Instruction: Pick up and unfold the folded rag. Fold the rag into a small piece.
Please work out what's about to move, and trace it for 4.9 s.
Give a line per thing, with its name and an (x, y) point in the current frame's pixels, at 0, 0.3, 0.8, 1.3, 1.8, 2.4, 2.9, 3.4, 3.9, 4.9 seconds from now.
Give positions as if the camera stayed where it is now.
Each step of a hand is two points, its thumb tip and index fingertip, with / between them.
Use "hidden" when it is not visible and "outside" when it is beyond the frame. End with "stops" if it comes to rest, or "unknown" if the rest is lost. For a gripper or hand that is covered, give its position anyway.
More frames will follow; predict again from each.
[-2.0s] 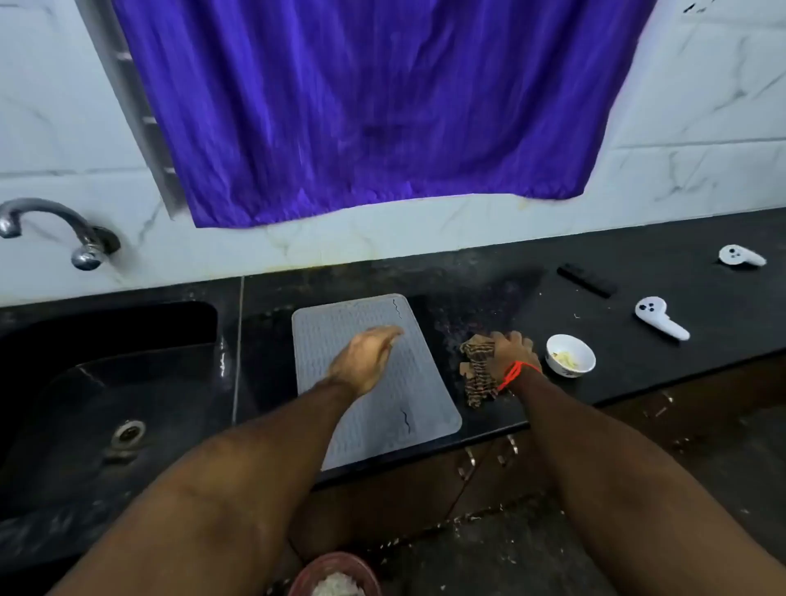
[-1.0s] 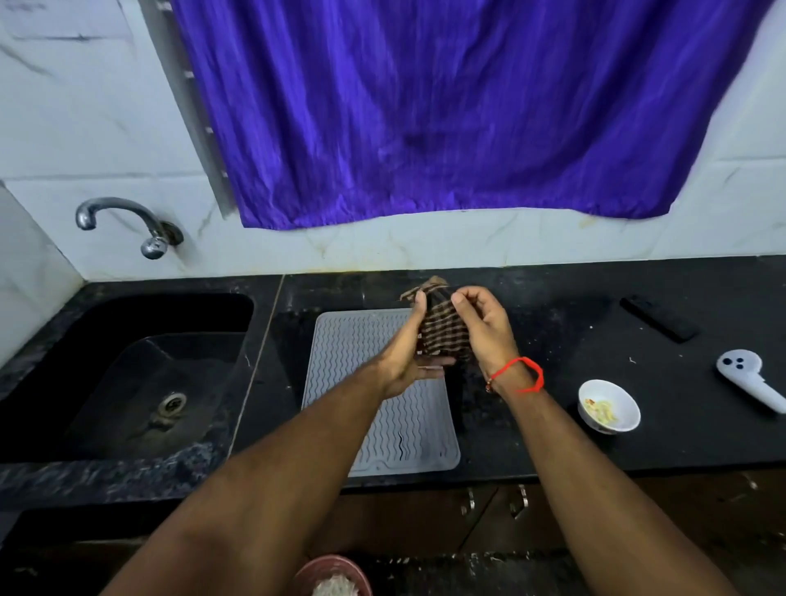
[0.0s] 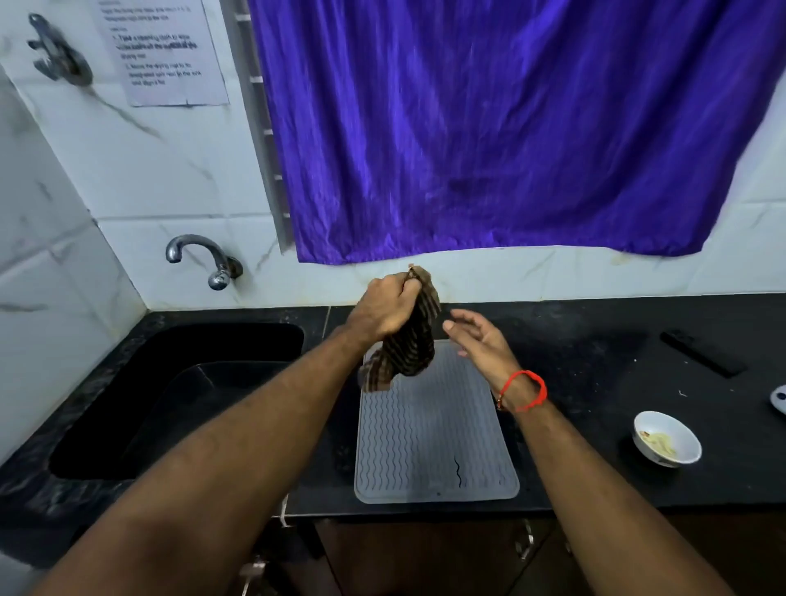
brown checkered rag: (409, 338) (420, 355) (408, 316) (383, 303) (393, 290) (367, 338) (400, 398) (407, 342) (400, 404) (431, 407)
left hand: (413, 279)/(418, 294) (415, 266)/(416, 286) (369, 228)/(387, 233) (418, 170)/(420, 193) (398, 131)/(406, 151) (372, 206)/(369, 227) (425, 386)/(412, 377) (342, 368)/(422, 402) (341, 343)/(377, 354) (414, 344)/(447, 380)
right hand: (447, 326)/(448, 314) (423, 339)/(415, 335) (459, 319)/(438, 328) (446, 315)/(438, 308) (409, 343)/(383, 360) (451, 384)/(374, 406) (421, 332)/(382, 351) (424, 334)/(405, 326) (453, 413)/(425, 407) (467, 366)/(418, 387)

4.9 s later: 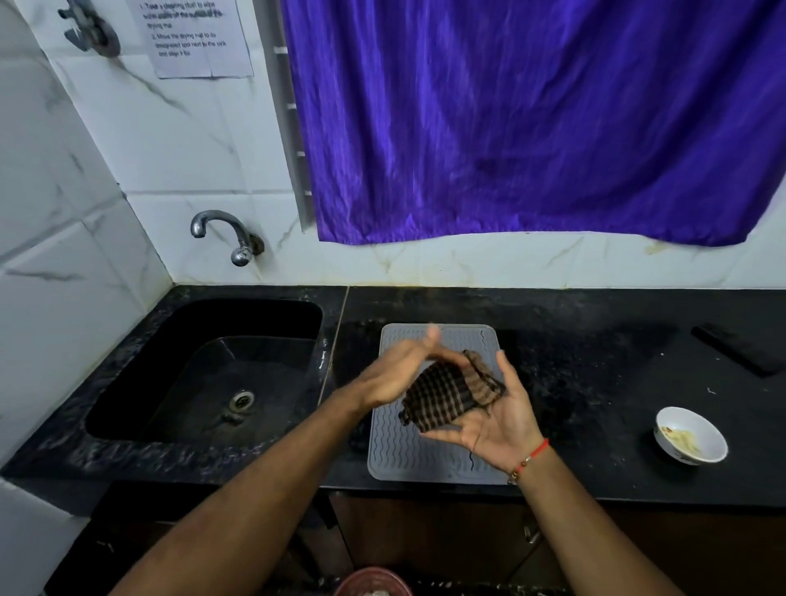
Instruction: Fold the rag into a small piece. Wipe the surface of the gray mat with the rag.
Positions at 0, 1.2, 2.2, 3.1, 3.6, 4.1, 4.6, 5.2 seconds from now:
brown checkered rag: (450, 391) (408, 400) (402, 405) (383, 435) (391, 348) (384, 359) (378, 446) (390, 330)
left hand: (435, 328)/(466, 365) (401, 349)/(413, 355) (392, 386)/(402, 395) (411, 452)/(353, 439) (413, 456)/(351, 447) (414, 455)/(350, 440) (418, 455)/(338, 444) (411, 457)/(363, 436)
right hand: (488, 352)/(436, 370) (432, 387)/(421, 386) (407, 375)/(399, 371) (411, 454)/(389, 457) (402, 344)/(394, 343) (393, 367)/(385, 372) (397, 449)/(387, 456) (396, 333)/(392, 329)

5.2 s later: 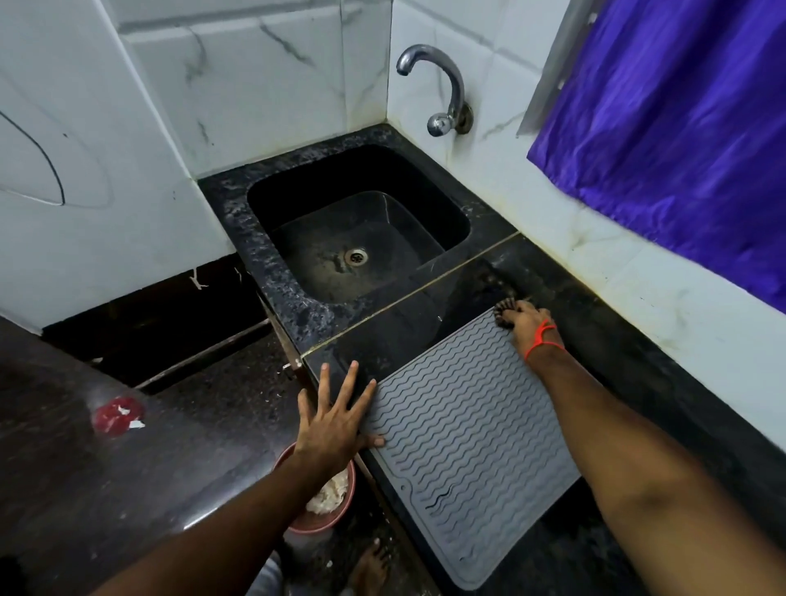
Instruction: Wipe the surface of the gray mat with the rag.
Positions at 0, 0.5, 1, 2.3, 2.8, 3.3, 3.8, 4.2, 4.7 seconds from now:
brown checkered rag: (506, 312) (390, 402) (387, 416) (396, 415) (515, 358) (389, 440) (373, 446) (401, 411) (515, 340)
left hand: (387, 439)/(372, 378) (391, 461)/(367, 380) (389, 460)/(366, 381) (388, 466)/(367, 378) (390, 466)/(366, 378) (348, 476)/(364, 379) (338, 428)/(367, 380) (396, 468)/(371, 388) (393, 471)/(372, 389)
right hand: (507, 322)/(510, 313) (379, 452)/(373, 417) (395, 445)/(377, 428) (405, 453)/(381, 436) (495, 381)/(498, 364) (385, 463)/(372, 448) (362, 467)/(353, 462) (403, 461)/(385, 438) (519, 352)/(512, 343)

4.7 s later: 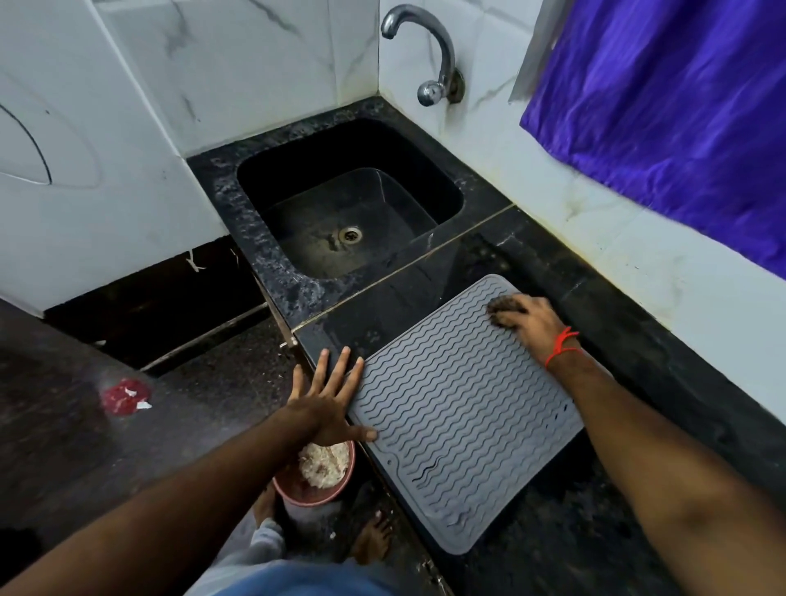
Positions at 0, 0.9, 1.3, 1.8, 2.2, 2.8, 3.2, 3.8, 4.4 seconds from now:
brown checkered rag: (505, 310) (377, 416) (471, 383) (421, 375) (511, 309) (516, 285) (500, 323) (387, 405) (498, 333)
left hand: (380, 437)/(360, 359) (362, 444)/(358, 359) (366, 445)/(353, 360) (387, 440)/(367, 362) (388, 442)/(370, 362) (386, 441)/(370, 362) (387, 440)/(370, 362) (387, 459)/(366, 365) (386, 461)/(364, 365)
right hand: (508, 321)/(502, 313) (352, 446)/(363, 426) (471, 398)/(466, 371) (417, 409)/(403, 381) (514, 318)/(501, 307) (522, 303)/(508, 292) (517, 344)/(504, 335) (397, 439)/(380, 417) (498, 355)/(490, 338)

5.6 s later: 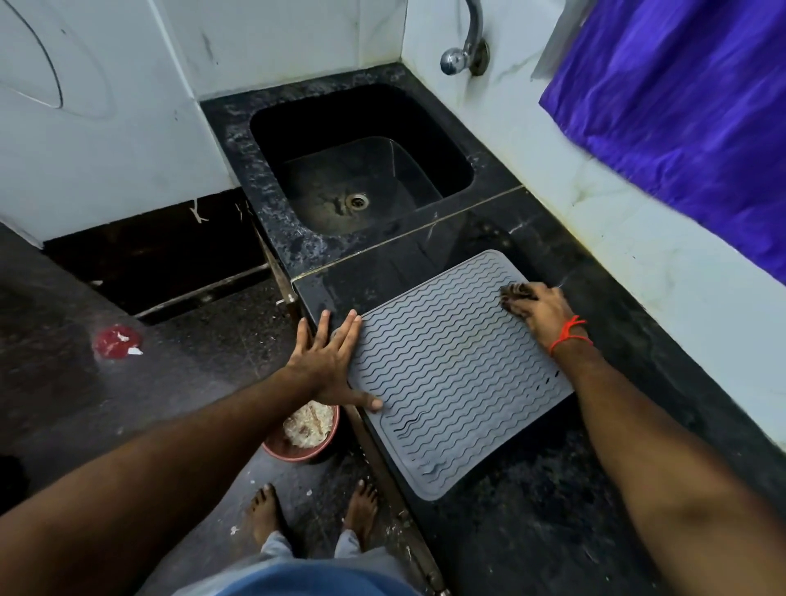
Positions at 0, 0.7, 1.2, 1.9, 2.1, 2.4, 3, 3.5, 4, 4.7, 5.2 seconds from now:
brown checkered rag: (517, 297) (418, 338) (534, 301) (474, 337) (544, 299) (477, 333) (497, 332) (470, 352) (459, 379) (466, 369) (465, 377)
left hand: (385, 406)/(357, 315) (390, 409)/(360, 317) (388, 406)/(359, 315) (386, 415)/(361, 316) (386, 414)/(360, 316) (386, 415)/(360, 316) (379, 423)/(359, 318) (378, 426)/(356, 319) (382, 426)/(359, 317) (379, 425)/(358, 318) (376, 371)/(360, 321)
right hand: (522, 311)/(515, 298) (434, 365)/(415, 354) (520, 320)/(515, 303) (485, 355)/(470, 349) (545, 312)/(541, 300) (459, 349)/(460, 334) (508, 353)/(497, 345) (456, 378)/(450, 354) (478, 400)/(463, 393) (451, 399)/(441, 373) (467, 396)/(463, 361)

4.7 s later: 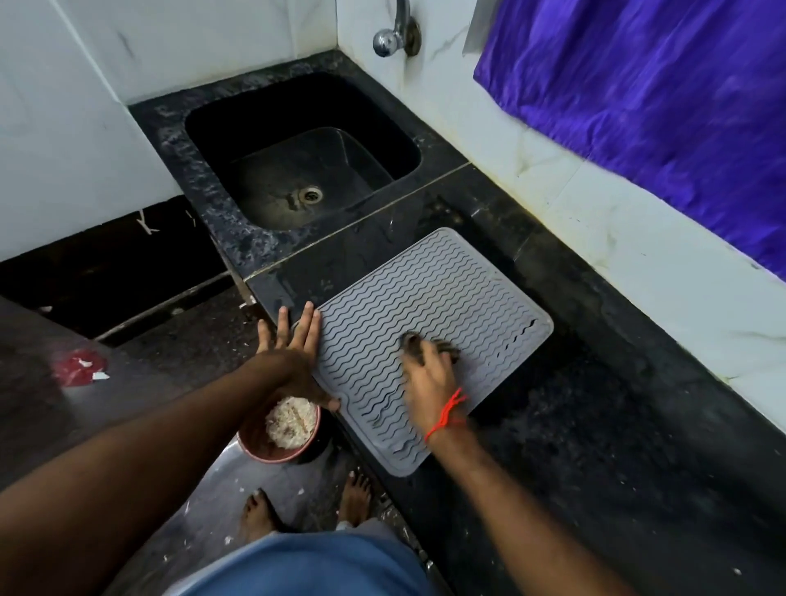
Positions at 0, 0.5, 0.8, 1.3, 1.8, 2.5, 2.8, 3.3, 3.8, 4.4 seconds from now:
brown checkered rag: (426, 348) (424, 355) (357, 421) (437, 336) (343, 407) (394, 368) (353, 406) (362, 394) (434, 392) (388, 410)
left hand: (343, 413)/(314, 310) (336, 360)/(316, 313) (338, 369)/(316, 315) (341, 361)/(316, 316) (333, 352)/(317, 313) stops
right hand: (414, 378)/(402, 354) (428, 373)/(420, 340) (349, 451)/(335, 427) (436, 357)/(431, 339) (345, 421)/(335, 400) (394, 359)/(389, 356) (358, 436)/(360, 426) (364, 413)/(361, 404) (431, 400)/(424, 384) (385, 408)/(376, 398)

